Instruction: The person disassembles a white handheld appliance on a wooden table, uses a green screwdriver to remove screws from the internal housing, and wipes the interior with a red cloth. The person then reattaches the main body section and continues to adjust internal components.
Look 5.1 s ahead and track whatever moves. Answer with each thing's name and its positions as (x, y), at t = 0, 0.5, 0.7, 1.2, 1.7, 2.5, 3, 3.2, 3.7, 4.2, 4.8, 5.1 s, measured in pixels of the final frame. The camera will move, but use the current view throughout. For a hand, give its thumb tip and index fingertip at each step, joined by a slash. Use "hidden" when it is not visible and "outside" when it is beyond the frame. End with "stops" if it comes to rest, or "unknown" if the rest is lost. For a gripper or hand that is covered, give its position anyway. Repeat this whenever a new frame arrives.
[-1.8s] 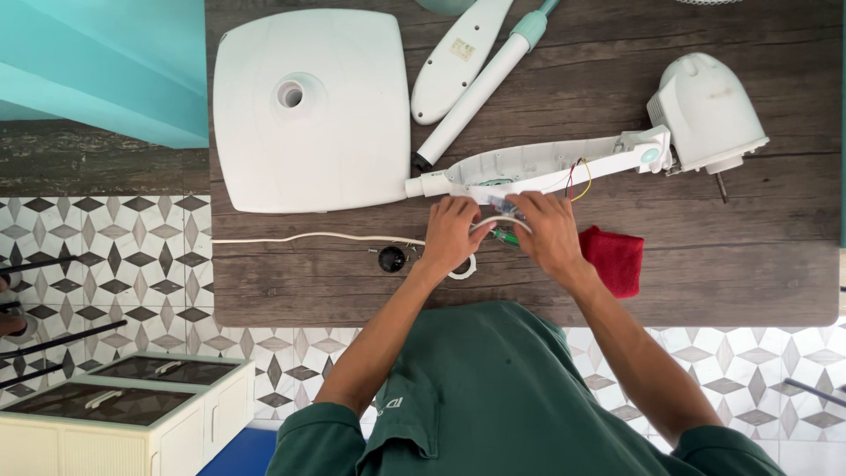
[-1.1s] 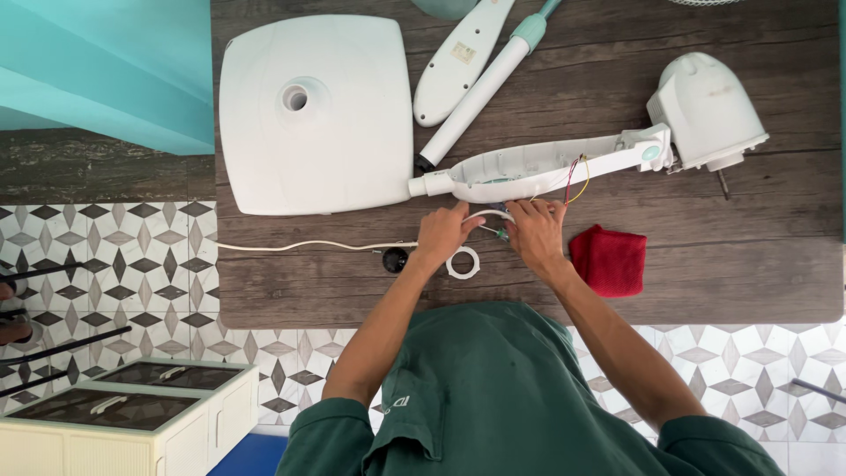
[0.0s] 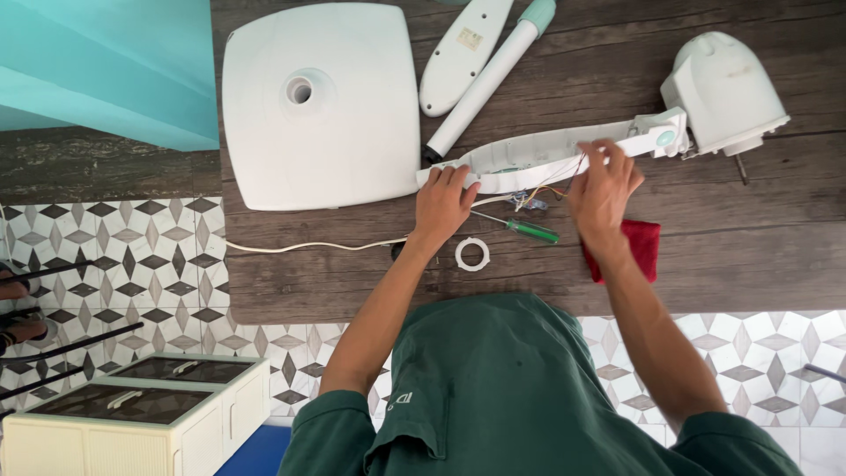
white fan body with motor head: (579, 148) (579, 145) (577, 143) (587, 138) (593, 140) (594, 137) (593, 140) (590, 141) (585, 144) (595, 141) stops
left hand: (477, 186)/(466, 169) (512, 188)/(509, 170) (511, 186)/(513, 171) (509, 184)/(513, 164) (503, 190)/(507, 171) (534, 187)/(529, 160) (536, 189)/(529, 182) (535, 189)/(529, 183) (534, 190)/(529, 184) (538, 186)/(530, 183) (539, 187)/(529, 184) (537, 189)/(524, 177)
right hand: (585, 173)/(581, 145) (599, 161)/(600, 138) (597, 159)/(598, 145) (596, 162)/(605, 144) (595, 168)/(607, 156) (598, 166)/(608, 156) (612, 166)/(602, 153) (610, 151)/(599, 138) (590, 153)/(587, 146) (631, 153)/(623, 146) (594, 179)/(611, 157) (592, 171)/(597, 158)

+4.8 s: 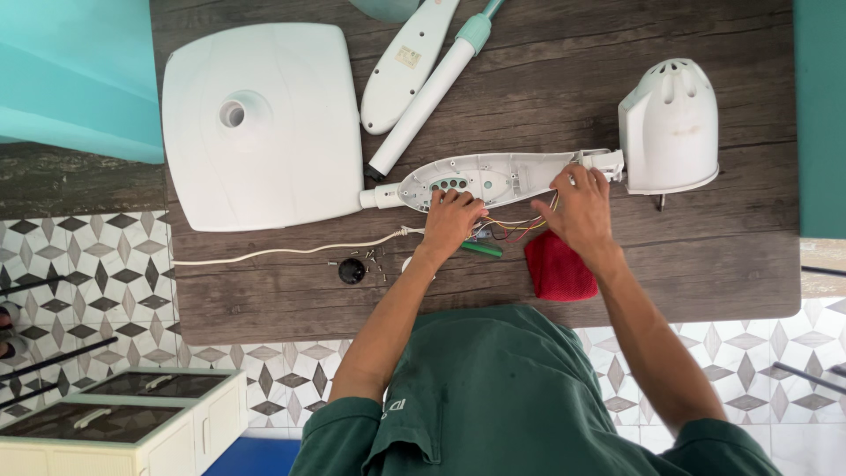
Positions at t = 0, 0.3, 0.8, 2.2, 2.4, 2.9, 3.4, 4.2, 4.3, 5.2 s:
switch assembly with colored wires: (481, 231) (469, 220) stops
white pole with teal collar: (438, 83) (438, 83) (438, 83) (465, 98) (479, 114) (489, 136) (492, 145) stops
left hand: (486, 213)/(477, 210) (484, 215)/(473, 203) (448, 140)/(439, 118) (458, 123)/(455, 96) (470, 136)/(473, 113) (478, 153)/(488, 134) (470, 151)/(497, 141) (474, 151)/(511, 139) (476, 150)/(511, 139) (488, 152)/(526, 137)
right hand: (537, 207)/(553, 186) (535, 199)/(540, 186) (535, 195)/(541, 189) (530, 191)/(533, 183) stops

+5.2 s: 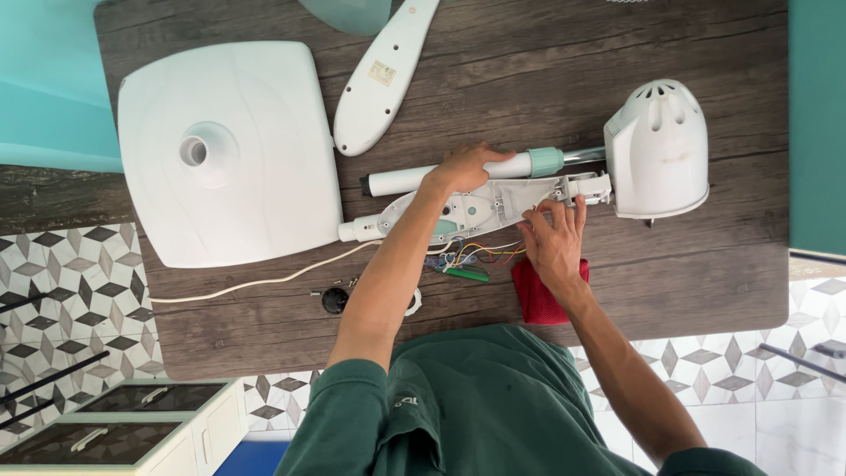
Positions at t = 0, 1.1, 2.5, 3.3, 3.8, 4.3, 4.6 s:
white pole with teal collar: (481, 169) (476, 174) (471, 180) (476, 187) stops
red cloth: (543, 294) (543, 294) (543, 294) (543, 294) (551, 282) stops
left hand: (474, 175)/(514, 156) (488, 176)/(509, 149) (453, 188)/(449, 165) (467, 251)/(456, 222) (474, 261)/(452, 226) (516, 262)/(501, 226) (523, 254)/(506, 231)
right hand: (522, 226)/(525, 214) (514, 230)/(520, 206) (516, 229)/(522, 203) (524, 240)/(542, 209) (522, 293)/(574, 255) (528, 295)/(563, 253) (530, 297)/(551, 255)

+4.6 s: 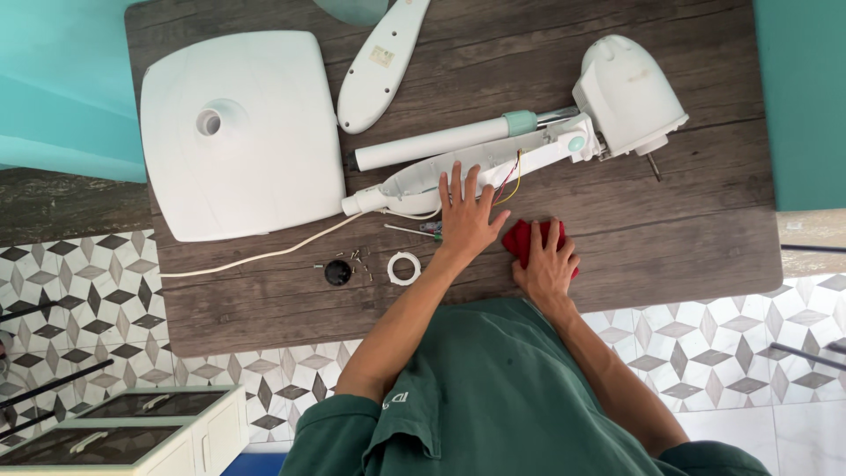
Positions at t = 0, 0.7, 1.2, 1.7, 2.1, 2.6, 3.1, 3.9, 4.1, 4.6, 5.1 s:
white fan body with motor head: (510, 160) (508, 161) (505, 162) (499, 164) (496, 165) (492, 164) (496, 166) (503, 165) (501, 165) (504, 167) (507, 168)
red cloth: (535, 242) (537, 242) (553, 200) (530, 160) (519, 170) (513, 169) (527, 164) (550, 172) (525, 178) (561, 155) (541, 155)
left hand: (507, 214)/(490, 192) (491, 198)/(484, 194) (484, 201)/(479, 198) (480, 198)/(476, 193) (480, 200)/(478, 195) (480, 205)/(481, 191) stops
right hand: (517, 266)/(535, 224) (524, 265)/(537, 224) (547, 212)/(570, 180) (522, 185)/(535, 148) (515, 194)/(516, 159) (506, 197)/(504, 162) (517, 185)/(533, 149) (530, 188)/(553, 162) (513, 197)/(529, 169) (545, 174)/(565, 147) (530, 181)/(542, 150)

